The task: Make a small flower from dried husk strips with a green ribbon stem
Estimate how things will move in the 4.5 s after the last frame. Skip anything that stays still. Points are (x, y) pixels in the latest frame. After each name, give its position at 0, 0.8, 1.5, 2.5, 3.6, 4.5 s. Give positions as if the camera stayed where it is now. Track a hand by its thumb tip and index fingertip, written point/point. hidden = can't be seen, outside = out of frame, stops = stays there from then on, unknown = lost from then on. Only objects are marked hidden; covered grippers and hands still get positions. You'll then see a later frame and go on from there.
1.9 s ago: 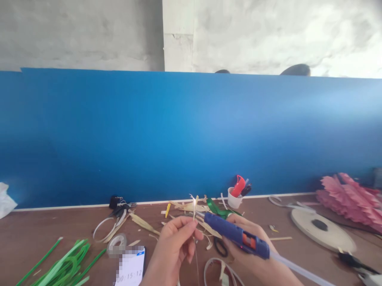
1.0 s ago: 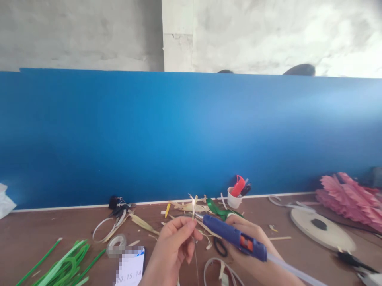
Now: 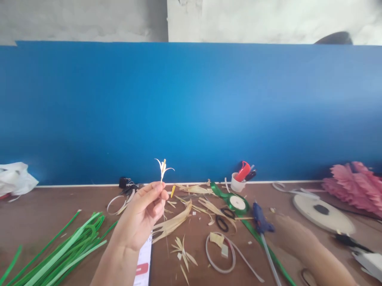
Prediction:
small husk flower on a thin stem: (163, 169) (175, 174) (177, 175) (183, 185) (191, 184) (208, 195)
small husk petal: hidden hidden (184, 244) (203, 211) hidden hidden
left hand: (166, 187)/(165, 187) (177, 189)/(176, 191) (178, 188)/(178, 194) (201, 206)/(196, 217) (197, 195)/(200, 194) (206, 205)/(214, 208)
right hand: (268, 228)/(262, 230) (208, 235)/(201, 239) (194, 238)/(187, 237) (201, 207)/(206, 218) (223, 198)/(218, 200) (219, 199)/(218, 204)

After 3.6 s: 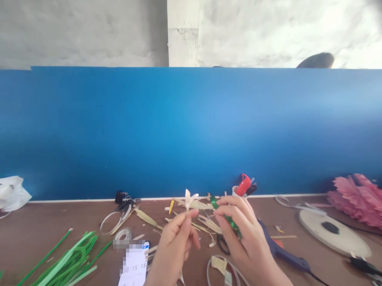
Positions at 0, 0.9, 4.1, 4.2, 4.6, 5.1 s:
small husk flower on a thin stem: (189, 200) (207, 213) (214, 250) (215, 250) (219, 246) (200, 218)
left hand: (195, 214)/(199, 211) (204, 224)/(213, 227) unknown
right hand: (222, 217)/(217, 219) (218, 218)/(217, 224) (210, 256)/(210, 251) (210, 253)/(209, 248) (214, 248)/(213, 252) (231, 234)/(222, 226)

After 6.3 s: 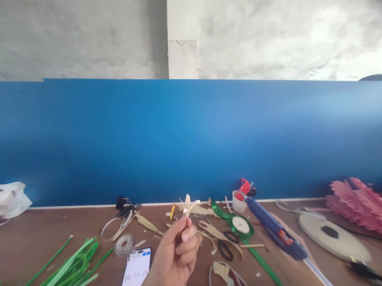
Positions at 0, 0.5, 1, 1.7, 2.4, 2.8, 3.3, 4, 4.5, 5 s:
small husk flower on a thin stem: (188, 207) (187, 204) (197, 213) (203, 220) (204, 227) (204, 229) (202, 234) (190, 207) (181, 201) (181, 201)
blue hot glue gun: hidden (228, 243) (234, 208) (238, 218) (242, 226) (244, 226) (249, 225) (262, 222) (224, 241) (221, 241)
left hand: (185, 220)/(190, 225) (186, 214)/(188, 220) (195, 218)/(196, 235) (198, 224)/(195, 234) unknown

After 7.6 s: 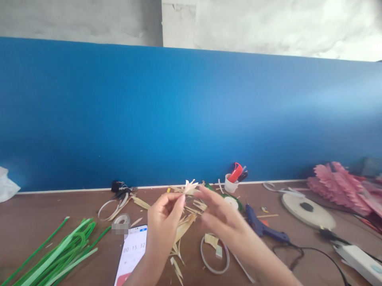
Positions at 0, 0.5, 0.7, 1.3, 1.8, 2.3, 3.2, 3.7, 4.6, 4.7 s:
small husk flower on a thin stem: (189, 188) (180, 181) (182, 182) (198, 193) (203, 194) (202, 195) (167, 175) (157, 171) stops
wide dried husk strip: (184, 226) (184, 226) (184, 226) (184, 226) (184, 226) (184, 226) (184, 226) (184, 226) (184, 226) (170, 226)
left hand: (185, 195)/(186, 199) (174, 189)/(176, 194) (177, 192)/(178, 198) (186, 207)/(192, 205) (192, 207)/(201, 205) (197, 202)/(194, 213) (163, 185)/(165, 198) (153, 183)/(156, 192) stops
right hand: (206, 213)/(198, 190) (181, 266)/(179, 269) (179, 276)/(173, 271) (198, 198)/(196, 188) (201, 195)/(201, 197) (201, 203)/(198, 196) (200, 230)/(189, 235) (194, 232)/(182, 235) (202, 235)/(191, 238) (190, 245)/(177, 247)

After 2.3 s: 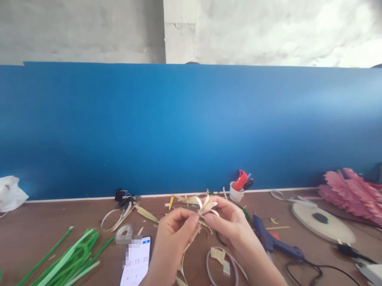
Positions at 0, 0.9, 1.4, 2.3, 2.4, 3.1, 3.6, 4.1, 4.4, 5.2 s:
small husk flower on a thin stem: (205, 207) (170, 185) (160, 181) (157, 182) (158, 181) (157, 181) (160, 181) (182, 189) stops
wide dried husk strip: (175, 241) (175, 241) (175, 241) (175, 241) (174, 235) (181, 242) (189, 254) stops
small fringed husk sprig: hidden (183, 213) (183, 213) (183, 213) (183, 213) (183, 213) (182, 213) (186, 201) stops
left hand: (200, 213)/(198, 226) (167, 196)/(168, 209) (156, 193)/(160, 203) (156, 193)/(158, 202) (156, 193)/(157, 204) (154, 192)/(157, 202) (155, 193)/(159, 204) (178, 196)/(177, 199) (181, 200)/(182, 204) (175, 203)/(177, 206)
right hand: (205, 214)/(201, 207) (205, 243)/(194, 249) (198, 246)/(186, 249) (207, 249)/(195, 252) (195, 261)/(181, 262) (214, 263)/(192, 261) (184, 217)/(186, 212) (197, 204)/(195, 209) (197, 208)/(195, 214) (198, 211)/(194, 220)

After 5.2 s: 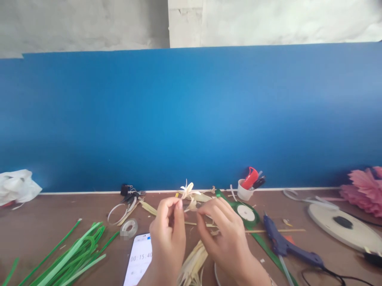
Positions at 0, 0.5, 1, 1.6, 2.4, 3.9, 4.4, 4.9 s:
small husk flower on a thin stem: (187, 191) (181, 188) (177, 182) (173, 179) (186, 192) (187, 192) (183, 190) (181, 188)
wide dried husk strip: (193, 262) (193, 262) (191, 268) (196, 223) (196, 229) (189, 231) (195, 274) (202, 272)
small fringed husk sprig: (192, 205) (187, 203) (180, 198) (177, 195) (184, 206) (187, 205) (183, 202) (181, 201)
left hand: (179, 203)/(181, 206) (172, 202)/(175, 202) (166, 197)/(169, 196) (163, 194)/(165, 191) (175, 200)/(178, 201) (176, 200)/(177, 200) (172, 199)/(174, 199) (171, 198)/(172, 199)
right hand: (203, 214)/(199, 223) (209, 207)/(212, 216) (209, 253)/(193, 242) (212, 220)/(203, 216) (232, 231)/(222, 235) (201, 236)/(200, 226) (218, 232)/(217, 229) (207, 266)/(193, 253)

